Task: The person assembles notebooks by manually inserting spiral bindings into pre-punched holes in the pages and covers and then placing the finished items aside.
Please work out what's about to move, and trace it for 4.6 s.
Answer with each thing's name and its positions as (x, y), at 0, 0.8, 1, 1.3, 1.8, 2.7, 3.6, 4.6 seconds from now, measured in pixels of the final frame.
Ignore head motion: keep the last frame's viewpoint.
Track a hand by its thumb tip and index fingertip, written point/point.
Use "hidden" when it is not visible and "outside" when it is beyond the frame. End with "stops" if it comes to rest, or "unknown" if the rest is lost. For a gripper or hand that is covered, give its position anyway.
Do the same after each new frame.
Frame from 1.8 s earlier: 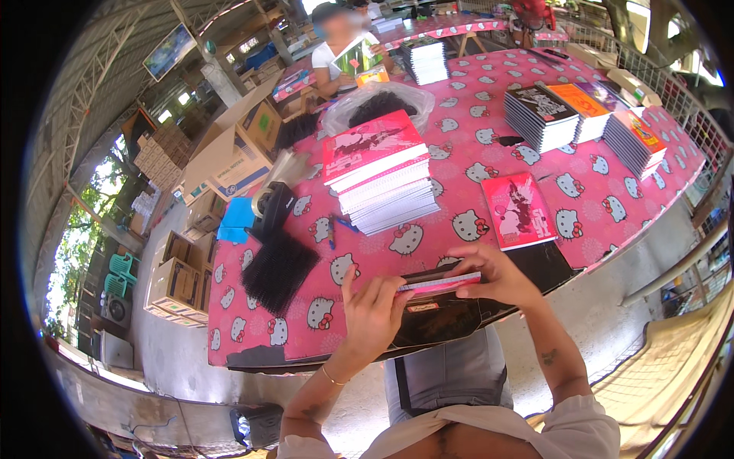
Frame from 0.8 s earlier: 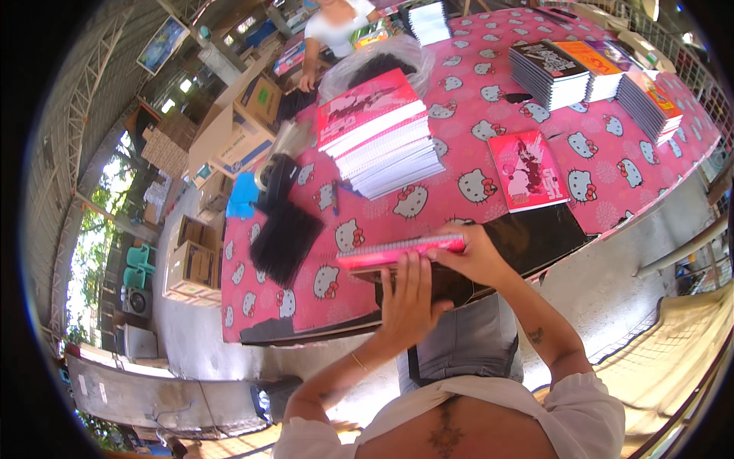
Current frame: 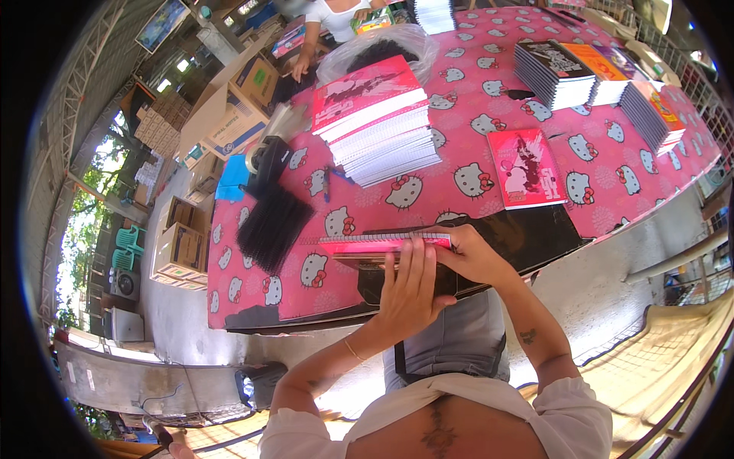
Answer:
pink spiral notebook: (384, 244) (386, 242) (416, 244) (496, 154) (543, 174) (543, 174) (521, 182) (536, 178)
pink spiral notebook: (365, 92) (365, 92) (365, 92) (365, 92) (434, 169) (397, 248) (406, 241) (406, 241)
black spiral coil: (384, 238) (386, 237) (416, 238) (515, 132) hidden hidden hidden hidden
left hand: (456, 282)/(422, 227) (437, 240)/(431, 232) (420, 243)/(419, 228) (363, 108)/(359, 88) (373, 134)/(377, 116) (341, 259)/(332, 242) (297, 234)/(294, 231) (264, 246)/(256, 231)
right hand: (429, 250)/(419, 232) (453, 238)/(453, 229) (443, 237)/(451, 227) (537, 189)/(531, 167) (484, 217)/(495, 170) (433, 256)/(445, 218) (504, 146)/(514, 134) (489, 183)/(494, 157)

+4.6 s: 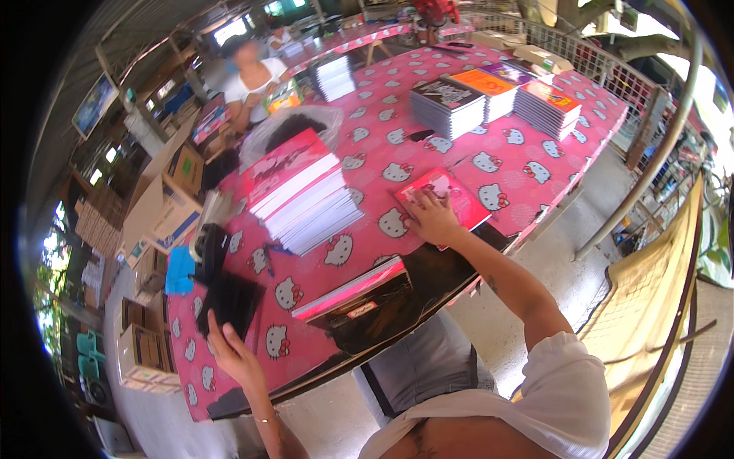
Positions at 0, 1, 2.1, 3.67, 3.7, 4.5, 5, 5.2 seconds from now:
pink spiral notebook: (350, 291) (386, 275) (355, 286) (366, 285) (370, 286) (352, 293) (356, 290) (329, 300)
black spiral coil: hidden (288, 323) (285, 306) (338, 288) (342, 289) (336, 290) (331, 292) (327, 295)
left hand: (225, 328)/(214, 315) (296, 321)/(285, 310) (326, 305)/(294, 285) (364, 320)/(324, 293) (354, 311)/(323, 286) (377, 311)/(334, 275) (383, 303)/(338, 264) (386, 303)/(342, 265)
right hand: (408, 223)/(406, 199) (311, 311)/(312, 305) (337, 300)/(330, 294) (387, 283)/(373, 245) (386, 287)/(373, 257) (362, 294)/(361, 287) (371, 294)/(358, 285) (370, 294)/(354, 281)

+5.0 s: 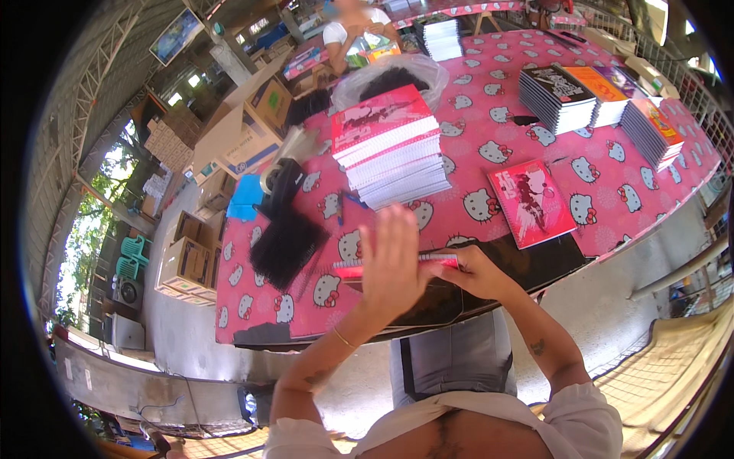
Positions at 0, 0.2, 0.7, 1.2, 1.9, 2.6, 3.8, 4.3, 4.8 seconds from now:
pink spiral notebook: (422, 264) (392, 267) (394, 270) (387, 272) (537, 193) (522, 201) (530, 202) stops
pink spiral notebook: (381, 117) (381, 117) (381, 117) (381, 117) (381, 117) (379, 119) (381, 117) (408, 173) (421, 253)
left hand: (444, 285)/(412, 234) (448, 286)/(416, 236) (443, 269)/(429, 240) (434, 264)/(429, 256) (338, 220)/(337, 197) (377, 148)/(374, 133) (368, 133)/(369, 129) (353, 168)/(360, 143) (381, 257)/(389, 239)
right hand: (437, 273)/(426, 260) (435, 273)/(424, 255) (438, 273)/(428, 255) (445, 266)/(449, 255) (554, 185)/(559, 176) (535, 187)/(544, 164) (429, 131)/(425, 105) (440, 203)/(439, 165) (436, 272)/(436, 255)

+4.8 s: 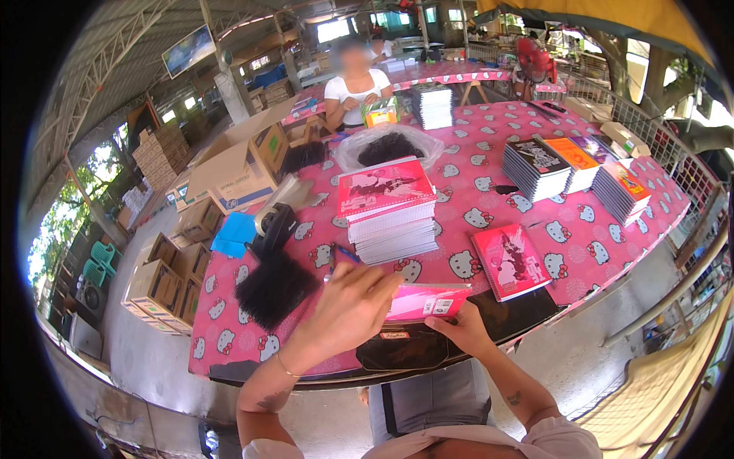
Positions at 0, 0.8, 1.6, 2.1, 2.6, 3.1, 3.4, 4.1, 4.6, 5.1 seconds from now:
pink spiral notebook: (419, 302) (420, 309) (440, 303) (437, 305) (421, 309) (417, 307) (419, 306) (411, 310) (418, 307) (418, 305)
black spiral coil: hidden (292, 295) (350, 316) (347, 314) (350, 314) (344, 315) (352, 304) (337, 316) (340, 310) (333, 313)
left hand: (388, 302)/(397, 286) (312, 297)/(307, 293) (360, 317)/(356, 307) (362, 317)/(362, 307) (365, 314)/(360, 308) (386, 332)/(359, 305) (368, 307)/(366, 299) (378, 337)/(360, 317) (368, 313)/(364, 303) (406, 340)/(370, 309)
right hand: (428, 321)/(428, 306) (449, 314)/(467, 279) (382, 310)/(383, 308) (379, 313)/(379, 307) (400, 317)/(393, 310) (396, 316)/(385, 303) (401, 312)/(394, 304) (402, 315)/(398, 311) (402, 315)/(395, 307) (399, 312)/(395, 305)

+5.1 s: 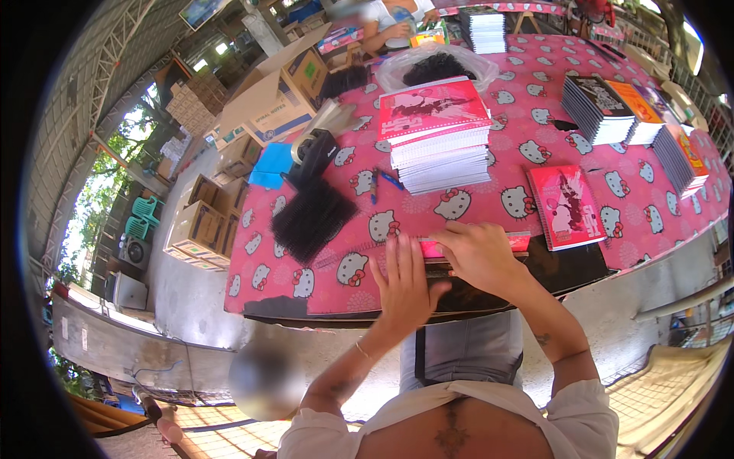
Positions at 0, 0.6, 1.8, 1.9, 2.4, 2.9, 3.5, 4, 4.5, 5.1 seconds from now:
pink spiral notebook: (464, 246) (445, 249) (433, 249) (449, 248) (448, 246) (429, 248) (433, 249) (433, 246) (570, 172) (565, 206)
black spiral coil: (369, 247) (392, 250) (441, 243) (445, 241) (449, 239) (439, 241) (445, 245) (439, 243) (556, 174) hidden
left hand: (447, 282)/(411, 244) (450, 271)/(421, 230) (464, 289)/(444, 249) (463, 303)/(444, 260) (481, 283)/(459, 236) (493, 283)/(468, 229) (490, 257)/(481, 225) (486, 254)/(482, 248) (363, 199)/(362, 183) (412, 147)/(410, 131)
right hand: (442, 251)/(438, 242) (469, 245)/(462, 231) (468, 256)/(469, 239) (467, 257)/(469, 240) (471, 257)/(472, 241) (477, 261)/(470, 247) (485, 260)/(479, 245) (494, 253)/(501, 244) (596, 231)/(592, 199) (559, 253)/(560, 224)

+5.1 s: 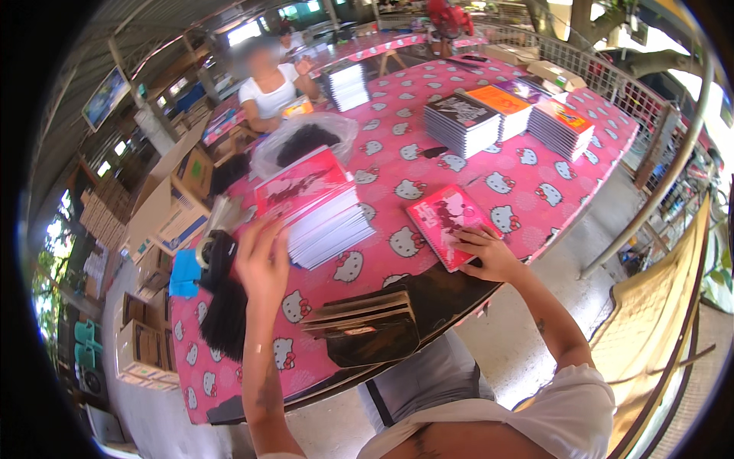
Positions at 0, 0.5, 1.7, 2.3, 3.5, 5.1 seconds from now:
pink spiral notebook: (300, 185) (340, 231) (373, 303) (370, 300) (373, 296) (356, 304)
black spiral coil: hidden hidden hidden hidden (291, 333) (313, 314)
left hand: (286, 233)/(279, 219) (304, 232)/(300, 218) (249, 314)/(239, 311) (247, 307)/(242, 307) (301, 326)/(293, 315) (368, 331)/(321, 305)
right hand: (462, 269)/(451, 245) (407, 265)/(415, 219) (401, 301)/(402, 274) (396, 297)/(397, 275) (321, 322)/(320, 315) (370, 304)/(358, 295)

